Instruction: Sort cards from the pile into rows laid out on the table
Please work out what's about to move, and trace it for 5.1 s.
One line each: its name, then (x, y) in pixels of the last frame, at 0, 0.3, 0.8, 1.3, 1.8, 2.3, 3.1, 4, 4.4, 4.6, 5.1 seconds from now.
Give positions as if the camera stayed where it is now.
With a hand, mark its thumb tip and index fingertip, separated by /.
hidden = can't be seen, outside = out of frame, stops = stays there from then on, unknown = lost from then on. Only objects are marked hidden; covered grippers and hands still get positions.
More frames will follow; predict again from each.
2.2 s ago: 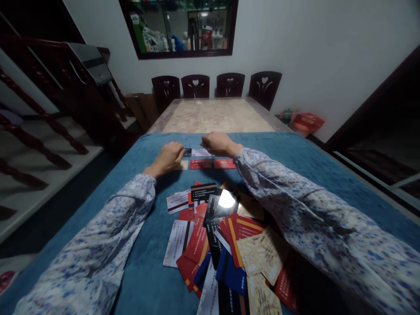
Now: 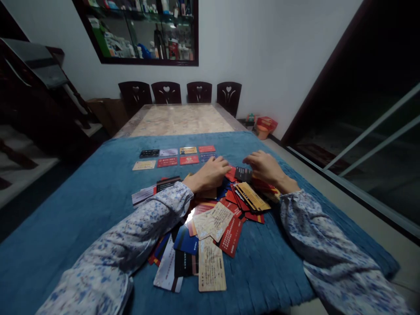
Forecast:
black card with white text: (243, 174) (244, 174) (242, 173) (235, 172) (232, 172) (230, 172) (229, 169) (228, 166) (228, 165) (228, 164) (222, 163)
left hand: (221, 175)/(229, 173) (229, 178)/(239, 177) (231, 179)/(242, 182) (228, 180)/(228, 180) (228, 179)/(225, 180) (225, 177)/(224, 181) (215, 169)/(225, 165) (216, 172)/(224, 162) (214, 172)/(222, 161) (214, 171)/(221, 160) (209, 168)/(213, 160)
right hand: (249, 165)/(242, 165) (253, 170)/(247, 168) (252, 174)/(244, 176) (240, 174)/(238, 175) (239, 175)/(235, 174) (235, 177)/(231, 175) (240, 170)/(233, 164) (239, 171)/(231, 160) (236, 173)/(231, 160) (234, 171)/(231, 158) (230, 170)/(226, 158)

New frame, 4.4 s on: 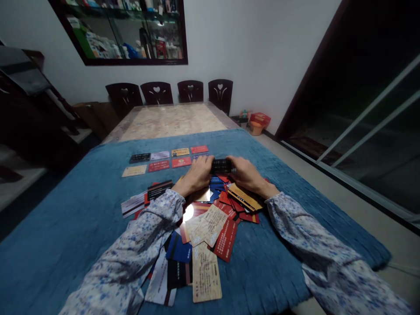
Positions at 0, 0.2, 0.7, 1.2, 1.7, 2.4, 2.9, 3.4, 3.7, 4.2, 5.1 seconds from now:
black card with white text: (221, 165) (221, 164) (214, 164) (196, 162) (171, 160) (147, 159) (139, 158) stops
left hand: (207, 173)/(215, 162) (207, 172)/(214, 161) (201, 171)/(205, 161) (186, 171)/(189, 161) (164, 169)/(167, 159) (142, 168)/(146, 158) (135, 166)/(139, 158) (132, 165)/(137, 157) (133, 165)/(138, 159) (133, 166)/(139, 160) (133, 167)/(136, 163)
right hand: (229, 173)/(223, 160) (227, 171)/(224, 158) (223, 171)/(218, 159) (208, 169)/(203, 156) (186, 167)/(181, 156) (162, 165)/(160, 156) (153, 164)/(153, 156) (149, 164)/(150, 157) stops

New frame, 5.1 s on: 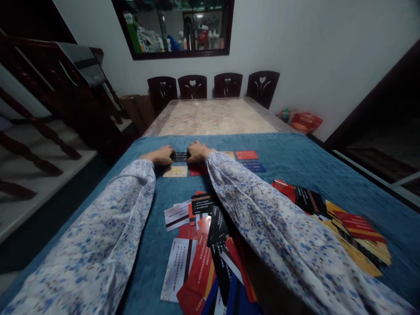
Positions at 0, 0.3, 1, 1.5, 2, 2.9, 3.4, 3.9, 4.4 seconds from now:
black card with white text and stripe: (203, 204) (203, 204) (203, 204) (203, 204) (203, 204) (203, 204) (205, 203) (204, 199) (204, 194)
left hand: (171, 163)/(174, 158) (171, 162)/(175, 155) (170, 161)/(174, 152) (174, 164)/(178, 155) (180, 176)/(185, 164) (202, 212)/(206, 197) (200, 210)/(203, 201) (197, 205)/(197, 203) (194, 196)/(197, 197)
right hand: (188, 161)/(188, 156) (189, 161)/(188, 156) (191, 158)/(189, 149) (196, 160)/(194, 156) (205, 172)/(201, 168) (214, 198)/(208, 192) (213, 200)/(209, 196) (210, 201)/(207, 194) (212, 192)/(209, 191)

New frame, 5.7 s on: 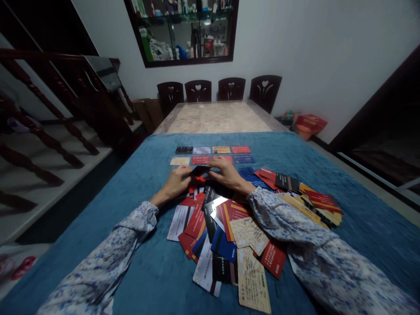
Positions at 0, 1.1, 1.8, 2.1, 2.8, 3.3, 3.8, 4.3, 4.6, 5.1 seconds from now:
black card with white text and stripe: (200, 171) (200, 174) (200, 171) (201, 170) (200, 167) (197, 164) (191, 160) (186, 155) (184, 153) (183, 151)
left hand: (192, 176)/(198, 177) (193, 175)/(198, 174) (189, 177)/(194, 169) (189, 178)/(194, 167) (188, 174)/(193, 161) (187, 173)/(192, 159) (183, 169)/(187, 156) (179, 163)/(183, 153) (176, 161)/(182, 151) (176, 157)/(181, 149)
right hand: (206, 171)/(204, 172) (206, 170)/(203, 171) (212, 173)/(205, 166) (211, 176)/(204, 165) (208, 174)/(203, 159) (206, 171)/(204, 160) (201, 168)/(199, 157) (194, 163)/(193, 153) (192, 160)/(191, 151) (190, 156)/(191, 150)

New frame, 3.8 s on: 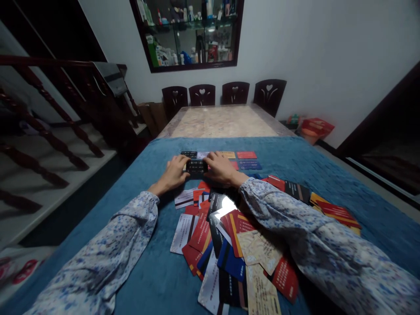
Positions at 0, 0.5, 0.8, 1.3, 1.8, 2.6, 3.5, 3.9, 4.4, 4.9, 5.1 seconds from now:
black card with white text and stripe: (196, 165) (191, 160) (189, 158) stops
left hand: (188, 174)/(192, 161) (183, 167)/(187, 158) (181, 165)/(186, 155) (180, 162)/(185, 153) (180, 160)/(186, 153) (180, 159)/(186, 153) (179, 159)/(185, 151) (179, 162)/(184, 155) (180, 178)/(187, 169) (182, 195)/(188, 186) (183, 201)/(190, 193)
right hand: (205, 174)/(203, 162) (198, 168)/(198, 158) (196, 164)/(196, 156) (195, 161)/(195, 154) (194, 159)/(195, 154) (195, 159)/(195, 155) (195, 160)/(194, 153) (195, 158)/(194, 153) (197, 168)/(194, 165) (197, 188)/(193, 184) (194, 192)/(192, 188)

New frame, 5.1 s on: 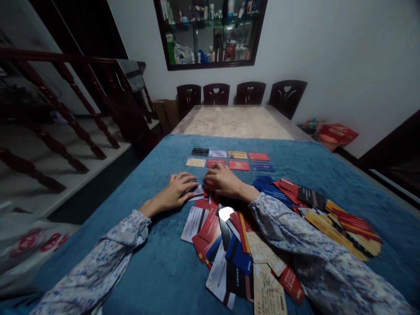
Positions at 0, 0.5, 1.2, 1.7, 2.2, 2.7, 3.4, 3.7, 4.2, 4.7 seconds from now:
pale lavender card with stripe: (196, 191) (196, 188) (195, 187) (195, 185) (193, 185) (192, 184) (191, 182) (193, 180) (195, 178) (195, 177)
left hand: (194, 194)/(200, 187) (193, 196)/(199, 190) (191, 194)/(193, 189) (189, 191)/(193, 189) (186, 192)/(190, 193) (183, 189)/(187, 191) (181, 181)/(188, 179) (184, 180)/(190, 175) (184, 182)/(192, 174) (185, 184)/(193, 170)
right hand: (205, 187)/(202, 183) (203, 191)/(201, 189) (200, 192)/(200, 186) (199, 191)/(201, 185) (200, 190)/(202, 187) (203, 186)/(201, 186) (204, 179)/(200, 178) (205, 179)/(200, 174) stops

